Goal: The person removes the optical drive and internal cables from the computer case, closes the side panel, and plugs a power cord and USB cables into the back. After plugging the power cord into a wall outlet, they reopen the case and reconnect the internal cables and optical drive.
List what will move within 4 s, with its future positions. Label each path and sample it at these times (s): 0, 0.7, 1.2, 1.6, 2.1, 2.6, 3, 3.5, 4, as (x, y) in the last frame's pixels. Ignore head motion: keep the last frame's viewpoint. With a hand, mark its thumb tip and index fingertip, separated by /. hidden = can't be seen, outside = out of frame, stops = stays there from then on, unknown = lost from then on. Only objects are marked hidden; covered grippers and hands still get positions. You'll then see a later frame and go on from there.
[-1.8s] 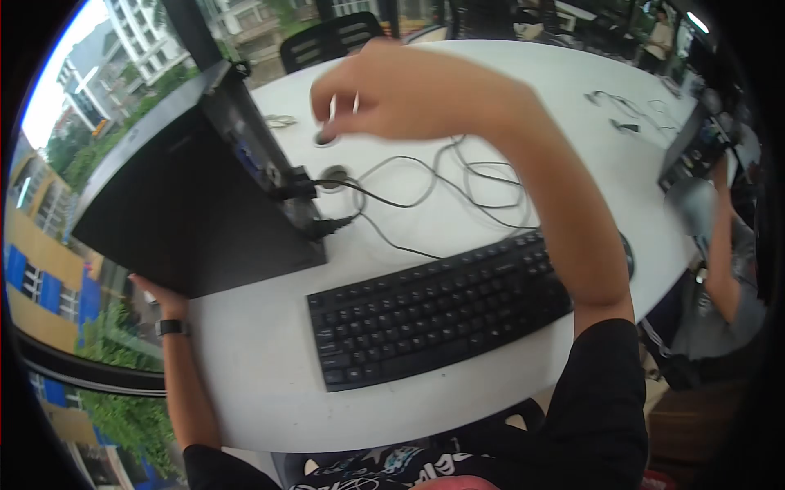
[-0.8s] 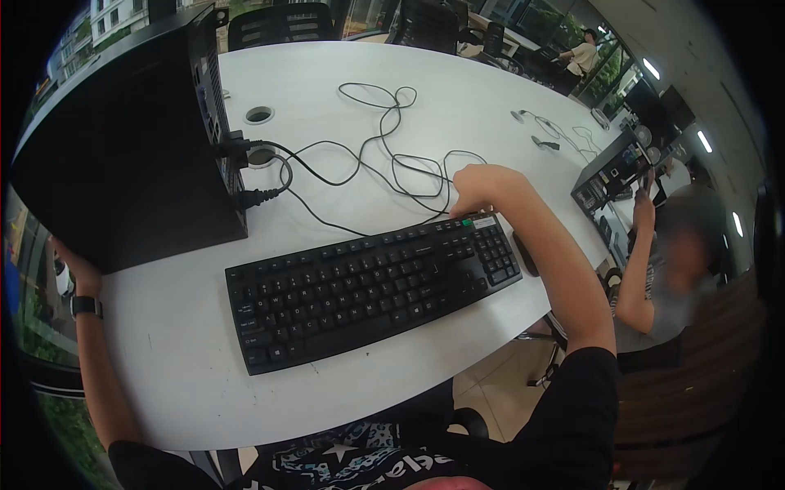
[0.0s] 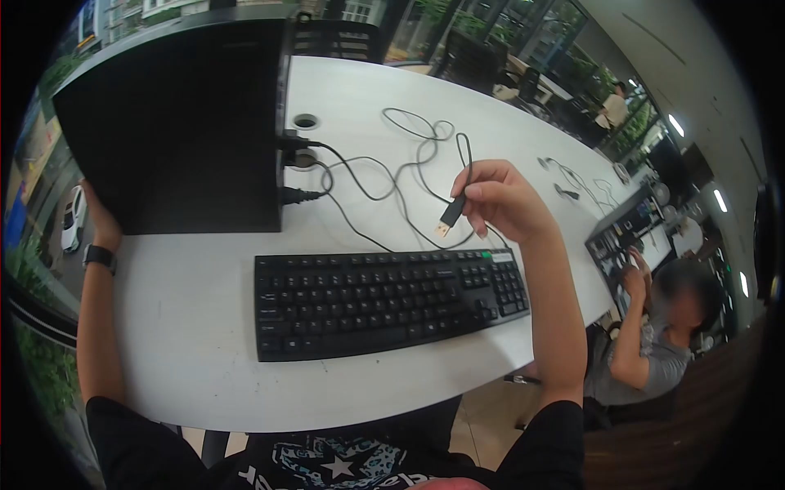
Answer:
black desktop computer case: (182, 132) (182, 132) (182, 132) (182, 132) (182, 132) (185, 134) (174, 144) (163, 166) (180, 191)
black USB cable: (464, 171) (435, 134) (425, 150) (410, 156) (354, 221) stops
left hand: (84, 182)/(100, 165) (79, 180)/(100, 158) (78, 179)/(96, 159) (79, 178)/(97, 160) (85, 173)/(113, 153) (78, 179)/(113, 162) (77, 215)/(108, 205) (81, 279)/(106, 280) (154, 373)/(129, 331)
right hand: (470, 191)/(457, 194) (354, 132)/(354, 140) (336, 143)/(333, 150) (321, 144)/(327, 152) (321, 213)/(334, 202) (321, 16)/(307, 33) (319, 10)/(299, 31) (288, 22)/(279, 29) (252, 28)/(236, 30)

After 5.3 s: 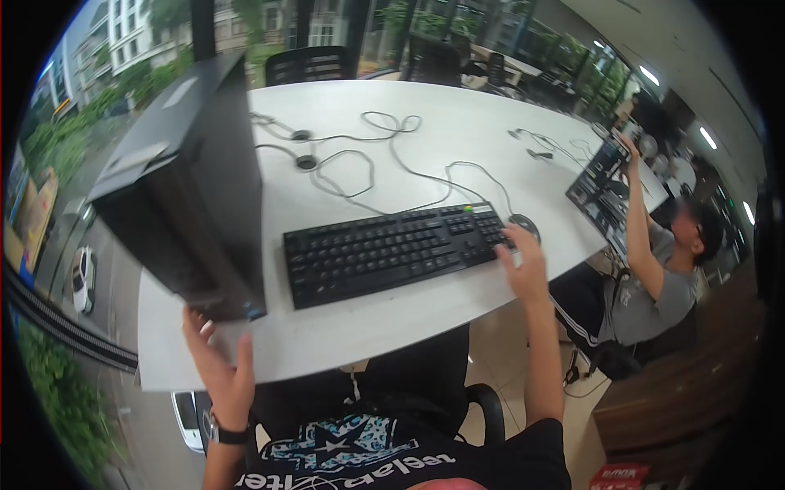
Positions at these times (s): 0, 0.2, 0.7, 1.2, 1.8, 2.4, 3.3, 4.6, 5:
black power cord: (277, 147) (277, 147) (277, 147) (277, 147) (277, 147) (277, 147) (277, 147) (334, 297) (335, 288)
left hand: (241, 338)/(187, 307) (251, 328)/(188, 297) (253, 316)/(182, 300) (257, 316)/(186, 300) (257, 320)/(189, 303) (330, 385)/(330, 385) (383, 368)/(384, 369) (387, 376)/(388, 375) (388, 377)/(389, 377)
right hand: (500, 247)/(506, 232) (481, 251)/(493, 222) (480, 249)/(487, 222) (480, 248)/(486, 221) (482, 246)/(486, 222) (479, 248)/(484, 226) (328, 222)/(336, 224) (341, 192)/(340, 203) (337, 187)/(338, 200)

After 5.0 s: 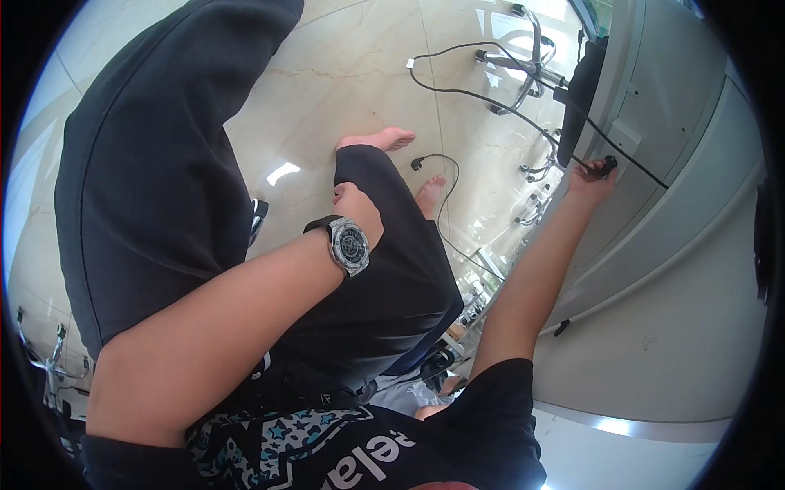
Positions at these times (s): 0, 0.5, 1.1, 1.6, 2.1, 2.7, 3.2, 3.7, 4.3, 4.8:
black power cord: (466, 93) (449, 86) (707, 187) stops
left hand: (355, 231)/(351, 223) (332, 241)/(327, 235) (353, 432)/(356, 411) (340, 384)/(396, 360) unknown
right hand: (618, 168)/(605, 162) (618, 168)/(603, 158) (307, 189)/(297, 190) (415, 284)/(420, 264) (511, 377)/(514, 355) (509, 384)/(505, 367) (504, 382)/(504, 362) (444, 370)/(420, 356) (394, 373)/(377, 370) (369, 401)/(353, 397)

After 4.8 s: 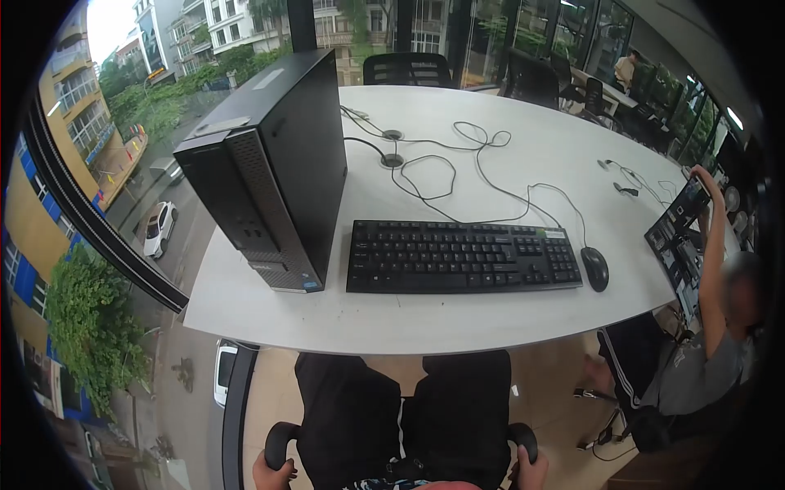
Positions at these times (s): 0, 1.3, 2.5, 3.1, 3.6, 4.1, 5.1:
left hand: (289, 458)/(280, 449) (292, 461)/(276, 451) (280, 332)/(277, 300) (281, 332)/(276, 301) (284, 331)/(276, 302) (282, 331)/(276, 303) (290, 340)/(280, 323)
right hand: (523, 445)/(522, 453) (521, 447)/(526, 448) (539, 329)/(531, 301) (536, 329)/(530, 301) (537, 328)/(531, 302) (537, 329)/(532, 302) (538, 334)/(526, 308)

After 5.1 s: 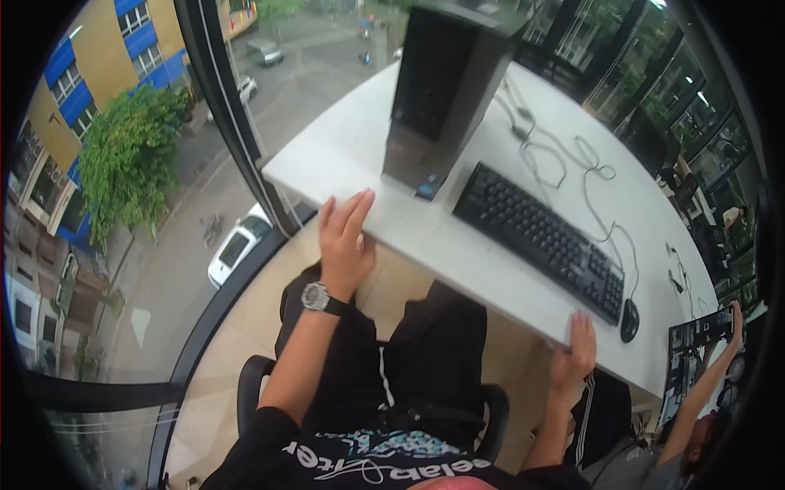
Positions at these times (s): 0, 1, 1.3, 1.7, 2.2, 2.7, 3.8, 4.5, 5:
black power cord: (511, 109) (511, 109) (461, 251) (462, 251) (455, 252) (460, 270) hidden (509, 107) (509, 107)
left hand: (380, 230)/(384, 209) (415, 296)/(415, 295) (417, 300)/(419, 298) (417, 302)/(418, 299) (423, 306)/(424, 302) (418, 305)/(419, 301) (381, 303)/(379, 297) (440, 311)/(441, 300) (435, 279)/(446, 264)
right hand: (571, 344)/(577, 315) (502, 196)/(502, 208) (514, 179)/(506, 194) (522, 181)/(515, 191) (518, 185)/(511, 196) (505, 192)/(509, 207) (459, 310)/(471, 301) (491, 331)/(502, 325) (515, 290)/(528, 283)

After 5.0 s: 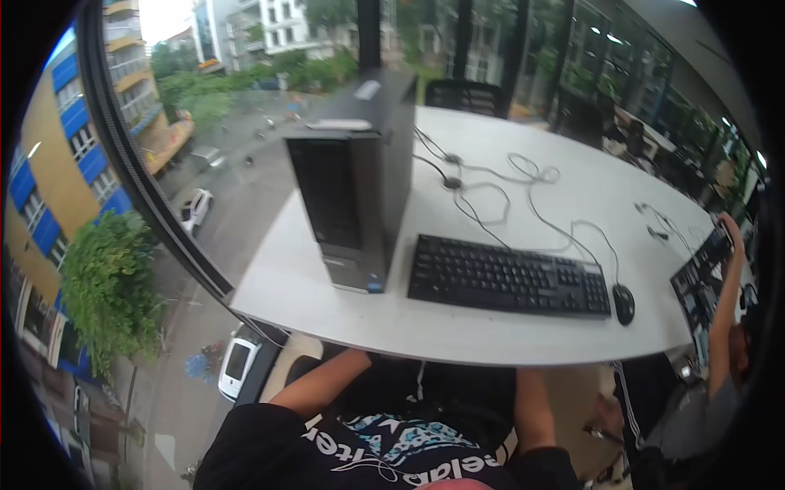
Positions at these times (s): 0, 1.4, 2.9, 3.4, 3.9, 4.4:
black desktop computer case: (356, 178) (356, 178) (345, 162) (358, 143) stops
black USB cable: (487, 224) (487, 224) (487, 224) (487, 224) (487, 224) (514, 200)
left hand: (419, 350)/(425, 333) (346, 391)/(378, 381) (312, 174)/(260, 159) (283, 136)/(286, 136) (277, 138)/(291, 138) (272, 145)/(289, 145)
right hand: (502, 326)/(513, 313) (494, 238)/(485, 239) (440, 122)/(412, 128) (455, 147)/(426, 155) (453, 211)/(450, 204) (476, 173)/(469, 180)

